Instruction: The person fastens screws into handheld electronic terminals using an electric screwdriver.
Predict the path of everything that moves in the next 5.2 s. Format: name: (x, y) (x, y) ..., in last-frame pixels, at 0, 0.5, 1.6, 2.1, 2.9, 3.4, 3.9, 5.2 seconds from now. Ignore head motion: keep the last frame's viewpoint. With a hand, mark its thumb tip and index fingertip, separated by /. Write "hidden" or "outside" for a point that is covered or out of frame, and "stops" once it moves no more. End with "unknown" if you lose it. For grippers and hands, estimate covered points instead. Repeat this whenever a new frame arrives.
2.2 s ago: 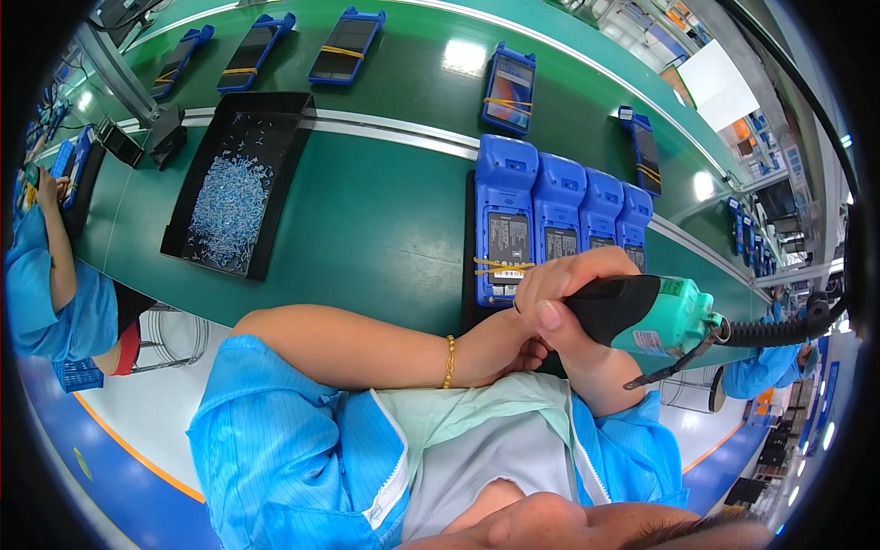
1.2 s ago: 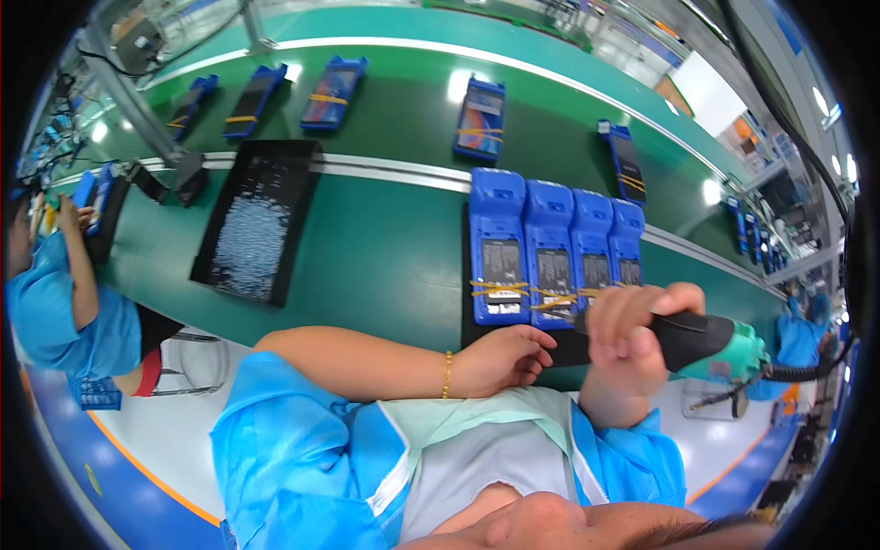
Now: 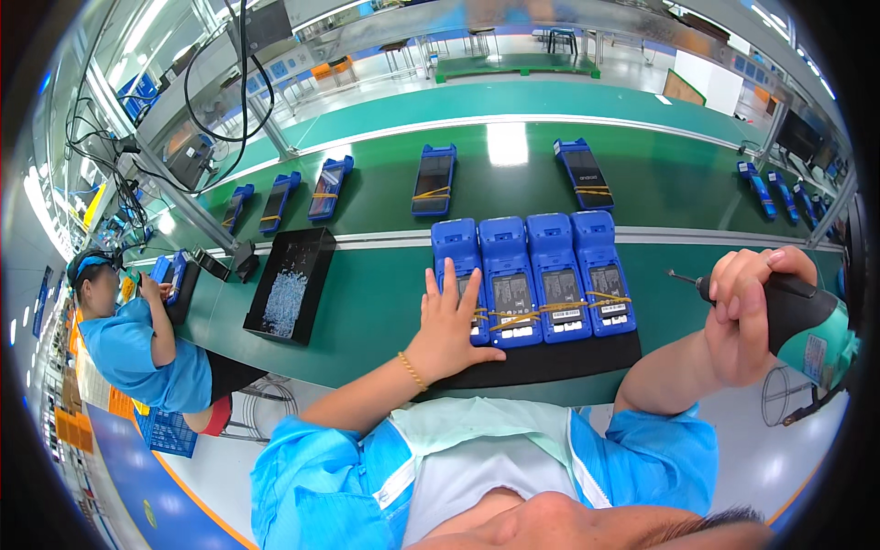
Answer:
green and black electric screwdriver: (791, 319) (785, 278) (771, 263) (786, 274) (793, 284) (793, 239) (794, 253) (791, 253)
blue handheld terminal: (459, 279) (457, 265) (466, 181) (494, 165) stops
blue handheld terminal: (509, 282) (509, 282) (509, 282) (507, 268) (487, 205) (469, 174) (432, 180) (432, 180)
blue handheld terminal: (558, 278) (558, 278) (558, 278) (558, 278) (558, 278) (558, 278) (553, 264) (543, 168)
left hand: (496, 358)/(473, 274) (478, 324)/(442, 256) (490, 212)/(443, 172) (539, 348)/(549, 295) (507, 244)/(513, 226) (536, 214)/(533, 182) (569, 333)/(585, 300) (554, 185)/(550, 160)
right hand: (748, 293)/(778, 246) (750, 248)/(772, 208) (750, 248)/(764, 211) (748, 240)/(777, 201) (742, 231)/(776, 214) (749, 203)/(769, 197) (764, 214)/(777, 194) (755, 212)/(777, 197)

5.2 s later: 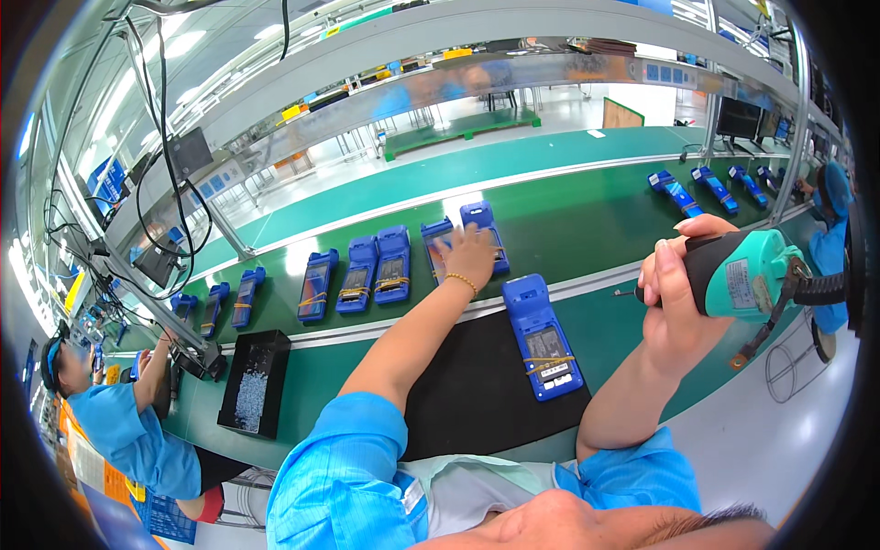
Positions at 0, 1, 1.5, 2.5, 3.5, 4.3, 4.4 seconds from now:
green and black electric screwdriver: (722, 274) (714, 270) (700, 272) (226, 312) (182, 350) (203, 346) (203, 348)
blue handheld terminal: (484, 238) (347, 268) stops
blue handheld terminal: (540, 337) (540, 337) (540, 337) (528, 333) (387, 257) stops
blue handheld terminal: (440, 250) (423, 337) (436, 370) (446, 373) stops
left hand: (491, 254)/(484, 230) (410, 332)/(443, 331) (433, 410)/(418, 364) (234, 306)/(188, 249) (183, 352)/(137, 301) (186, 345)/(145, 293) (191, 353)/(145, 299)
right hand: (665, 245)/(692, 217) (665, 248)/(681, 219) (639, 254)/(658, 214) (533, 392)/(555, 333) (405, 274)/(436, 249) (551, 288)/(558, 272) (564, 287)/(569, 275)

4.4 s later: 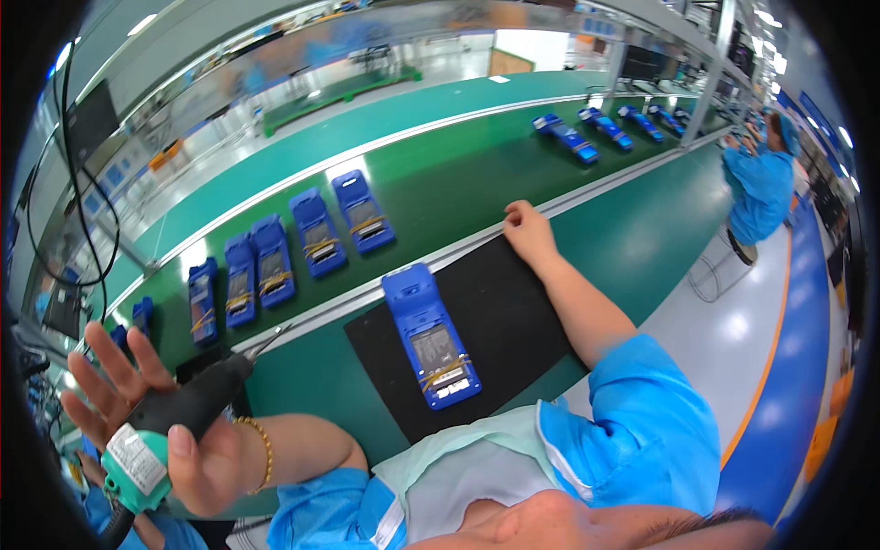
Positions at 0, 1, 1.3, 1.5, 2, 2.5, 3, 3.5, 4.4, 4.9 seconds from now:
green and black electric screwdriver: (172, 419) (163, 423) (168, 425) (170, 417) (179, 411) (188, 413) (198, 409) (229, 388) (195, 363) (151, 388)
blue handheld terminal: (430, 337) (430, 337) (430, 337) (430, 337) (435, 336) (418, 331) stops
blue handheld terminal: (567, 137) (567, 137) (567, 137) (567, 137) (567, 137) (567, 137) (567, 137) (537, 140) (516, 187) (454, 303)
left hand: (162, 436)/(71, 380) (137, 439)/(82, 373) (156, 445)/(67, 399) (142, 432)/(84, 363) (159, 432)/(85, 368) (171, 438)/(71, 391) (167, 433)/(82, 369) (276, 405)/(124, 335) (240, 335)/(137, 251) (154, 381)/(74, 308)
right hand: (507, 224)/(509, 211) (471, 265)/(481, 255) (469, 268)/(477, 258) (458, 288)/(457, 273) (395, 308)/(405, 253) (374, 296)/(383, 257) (466, 201)/(479, 184) (550, 166)/(557, 148) (556, 202)/(539, 210) (501, 303)/(483, 310)

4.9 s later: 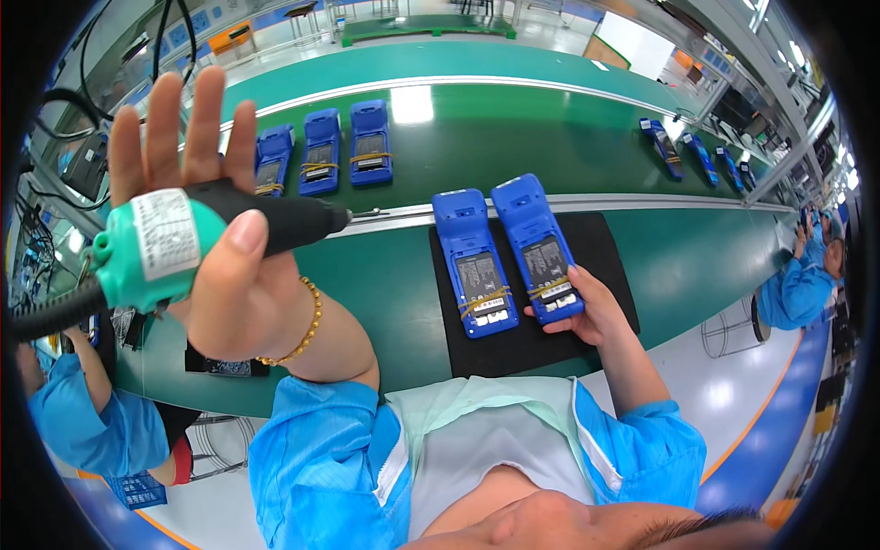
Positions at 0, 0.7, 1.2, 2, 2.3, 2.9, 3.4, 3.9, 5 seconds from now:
green and black electric screwdriver: (213, 234) (225, 241) (244, 230) (349, 196) (396, 172) (358, 185) (274, 246) (233, 295) (233, 293)
blue handheld terminal: (663, 147) (663, 147) (663, 147) (655, 146) (649, 142) (638, 133) (611, 192) (574, 237) (559, 227)
left hand: (227, 223)/(132, 106) (211, 243)/(118, 132) (228, 232)/(134, 124) (345, 187)/(230, 96) (401, 161)/(304, 69) (354, 185)/(254, 93) (259, 265)/(127, 177) (214, 305)/(81, 231) (212, 309)/(81, 234)
right hand: (572, 266)/(548, 267) (540, 283)/(548, 248) (551, 274)/(551, 252) (658, 179)/(672, 173) (650, 163)/(672, 157) (660, 152)/(650, 153) (651, 234)/(620, 227) (617, 263)/(583, 263) (563, 288)/(556, 261)

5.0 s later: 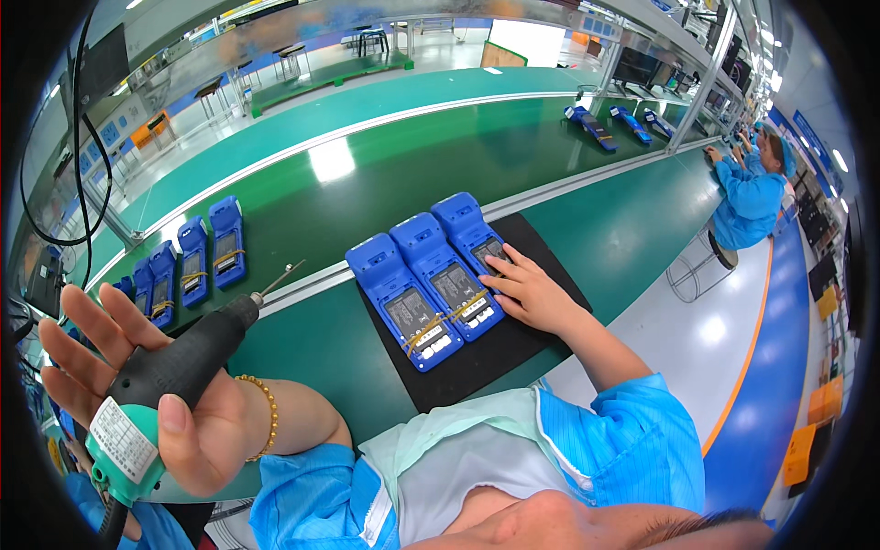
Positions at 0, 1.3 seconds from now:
right hand: (501, 299)/(486, 276) (481, 276)/(495, 231)

